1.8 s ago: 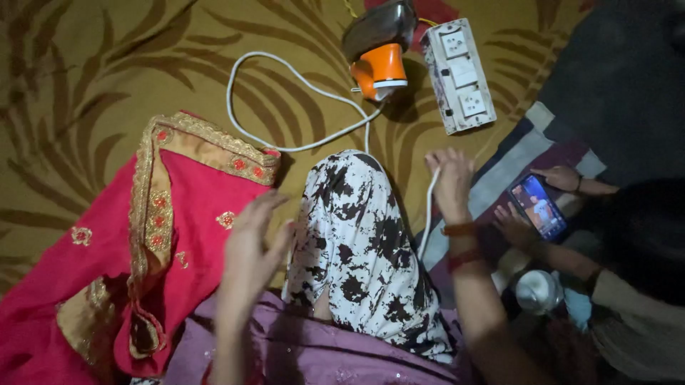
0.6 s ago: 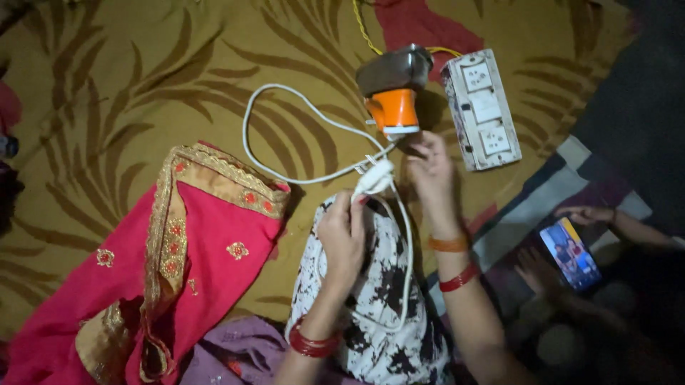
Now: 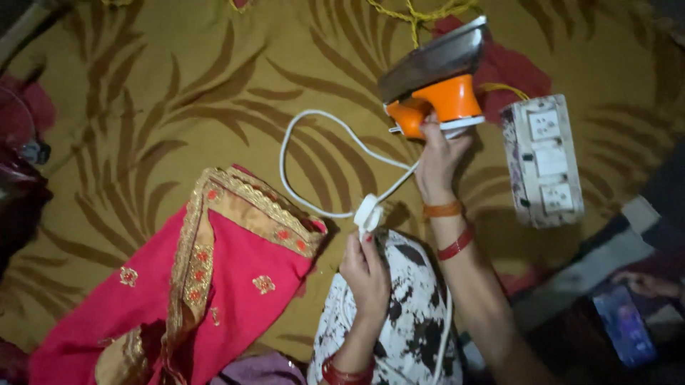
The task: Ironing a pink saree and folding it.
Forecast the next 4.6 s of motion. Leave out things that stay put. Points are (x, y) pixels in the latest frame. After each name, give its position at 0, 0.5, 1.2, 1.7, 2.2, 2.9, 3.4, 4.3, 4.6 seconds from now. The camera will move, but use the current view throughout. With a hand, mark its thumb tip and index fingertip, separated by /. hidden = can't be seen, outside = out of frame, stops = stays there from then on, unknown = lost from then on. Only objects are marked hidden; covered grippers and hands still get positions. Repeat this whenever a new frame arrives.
orange clothes iron: (436, 88) (364, 12) (353, 1) stops
white power cord with plug: (368, 214) (312, 144) (295, 86) (431, 84) (458, 124) (449, 69) (328, 144) stops
white extension socket board: (544, 160) (544, 160) (537, 120) (498, 99) (508, 96) (496, 100) (492, 99) (484, 113) (482, 104)
left hand: (365, 234)/(370, 239) (315, 159)/(309, 142) (297, 125)/(302, 107) (423, 98)/(431, 97) (455, 97)/(459, 103) (462, 52)/(452, 51) (482, 53)/(464, 47) (485, 70)/(463, 70) (471, 69)/(458, 69)
right hand: (430, 122)/(443, 113) (368, 54)/(374, 41) (502, 147)/(566, 84) (464, 120)/(497, 60) (489, 101)/(488, 82) (535, 82)/(537, 71) (534, 80)/(540, 67) (530, 97)/(525, 82) (520, 102)/(511, 88)

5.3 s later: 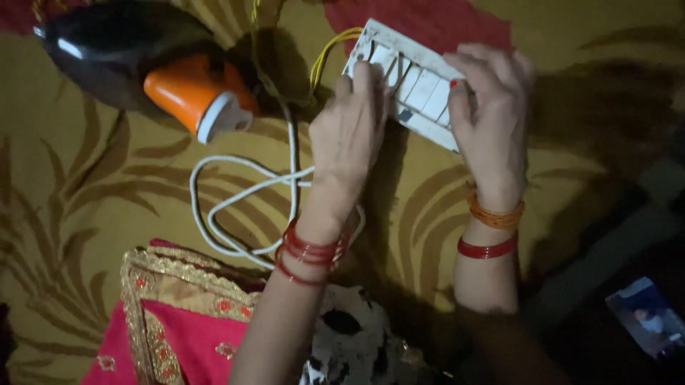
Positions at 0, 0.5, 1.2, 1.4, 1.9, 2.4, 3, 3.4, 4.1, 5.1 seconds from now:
orange clothes iron: (158, 73) (158, 73) (158, 73) (158, 73) (158, 73) (158, 73) (158, 73) (158, 73) (158, 73) (327, 107)
white power cord with plug: (276, 182) (288, 177) (288, 177) (288, 177) (288, 177) (288, 177) (282, 192) (330, 174) (331, 212) (331, 212)
white extension socket board: (422, 89) (420, 125) stops
left hand: (385, 90)/(362, 82) (265, 354)/(243, 335) outside outside outside outside outside outside (219, 372)/(201, 353) (247, 309)/(224, 279)
right hand: (461, 80)/(451, 56) (412, 140)/(439, 90) (389, 171)/(417, 114) (303, 218)/(293, 161) (387, 139)/(446, 86) (374, 146)/(406, 89) (253, 253)/(227, 246) (346, 212)/(343, 210) (418, 82)/(408, 60) (388, 85)/(383, 72)

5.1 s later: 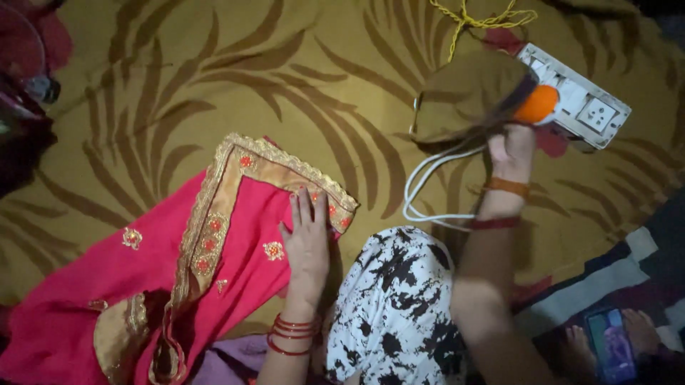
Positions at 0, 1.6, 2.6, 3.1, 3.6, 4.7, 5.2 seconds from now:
orange clothes iron: (490, 98) (412, 233) stops
pink saree with gold border: (182, 267) (185, 266) (187, 278) (227, 225) (130, 136) (200, 220) (201, 226)
left hand: (319, 227)/(319, 191) (219, 283)/(216, 275) (209, 384)/(195, 383) (41, 344)/(42, 342) outside (177, 342)/(146, 328) (152, 360)/(132, 346)
right hand: (500, 117)/(503, 107) (279, 232)/(249, 214) (342, 342)/(329, 331) (363, 76)/(354, 60) (356, 84)/(339, 73) (207, 329)/(167, 301) (285, 232)/(241, 219)

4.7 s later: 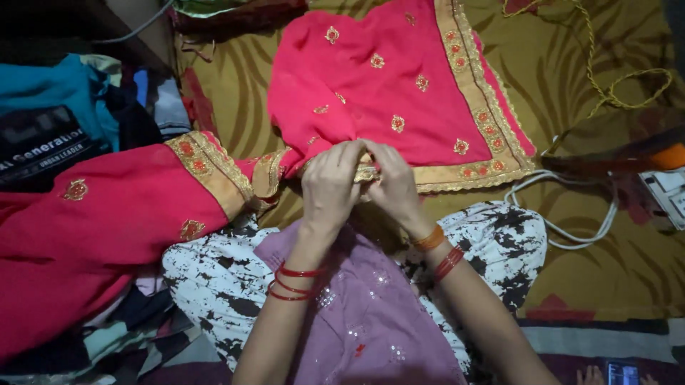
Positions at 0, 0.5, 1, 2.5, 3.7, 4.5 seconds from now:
pink saree with gold border: (348, 123) (348, 128) (363, 154) (356, 149) (385, 158) (345, 174)
left hand: (353, 173)/(357, 144) (306, 182)/(313, 159) (334, 184)/(338, 172) (330, 165)/(341, 136) (279, 188)/(280, 177) (361, 245)/(358, 232)
right hand: (366, 182)/(364, 141) (498, 133)/(485, 104) (581, 116)/(578, 97) (446, 150)/(436, 128) (649, 31)/(670, 25) (374, 253)/(377, 230)

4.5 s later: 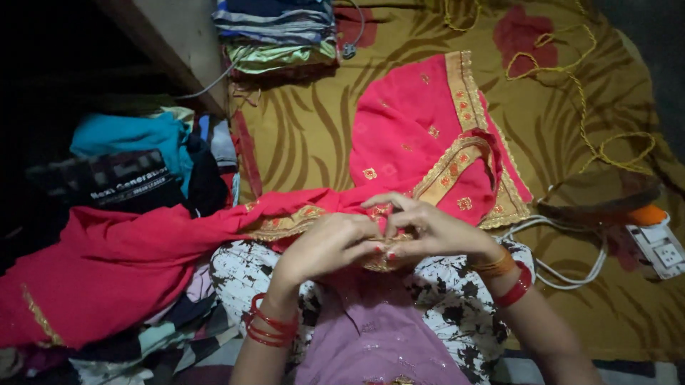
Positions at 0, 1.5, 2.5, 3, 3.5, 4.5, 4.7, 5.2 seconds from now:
pink saree with gold border: (369, 192) (364, 211) (353, 219) (385, 219) (352, 206) (354, 249) (357, 261) (371, 251)
left hand: (380, 249)/(377, 240) (365, 257)/(346, 245) (304, 252)/(288, 244) (291, 303)/(264, 292) (212, 186)/(220, 204) (366, 213)/(370, 187) (375, 231)/(375, 211) (346, 238)/(345, 238)
right hand: (390, 258)/(393, 240) (416, 222)/(405, 206) (496, 203)/(485, 190) unknown

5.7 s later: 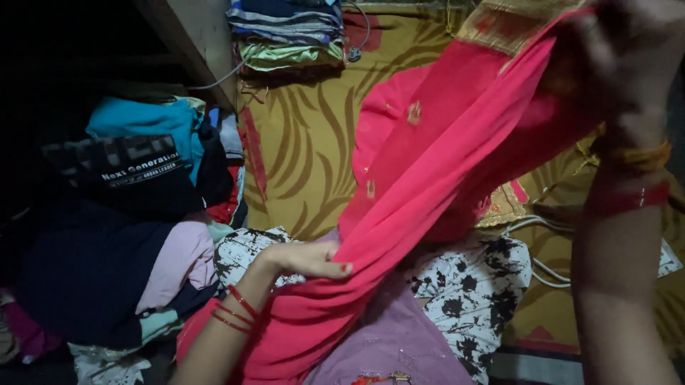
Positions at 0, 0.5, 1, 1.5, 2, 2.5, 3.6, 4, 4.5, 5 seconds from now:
pink saree with gold border: (417, 192) (375, 88) (410, 128) (406, 175) (411, 175) (413, 173) (415, 170) (407, 165) (397, 198) (398, 191)
left hand: (350, 267)/(332, 274) (174, 10)/outside (275, 127)/(252, 110) (406, 135)/(400, 112) (414, 141)/(407, 130) (411, 150)/(406, 142) (360, 179)/(353, 184) (323, 144)/(317, 144) (414, 157)/(404, 142) (373, 171)/(374, 174)
right hand: (586, 35)/(593, 24) (582, 4)/(588, 9) (554, 45)/(549, 51) (475, 86)/(489, 83) (481, 91)/(493, 86) (481, 97)/(489, 88) (540, 84)/(539, 80) (537, 87)/(549, 90) (417, 175)/(404, 141) (470, 138)/(463, 117)

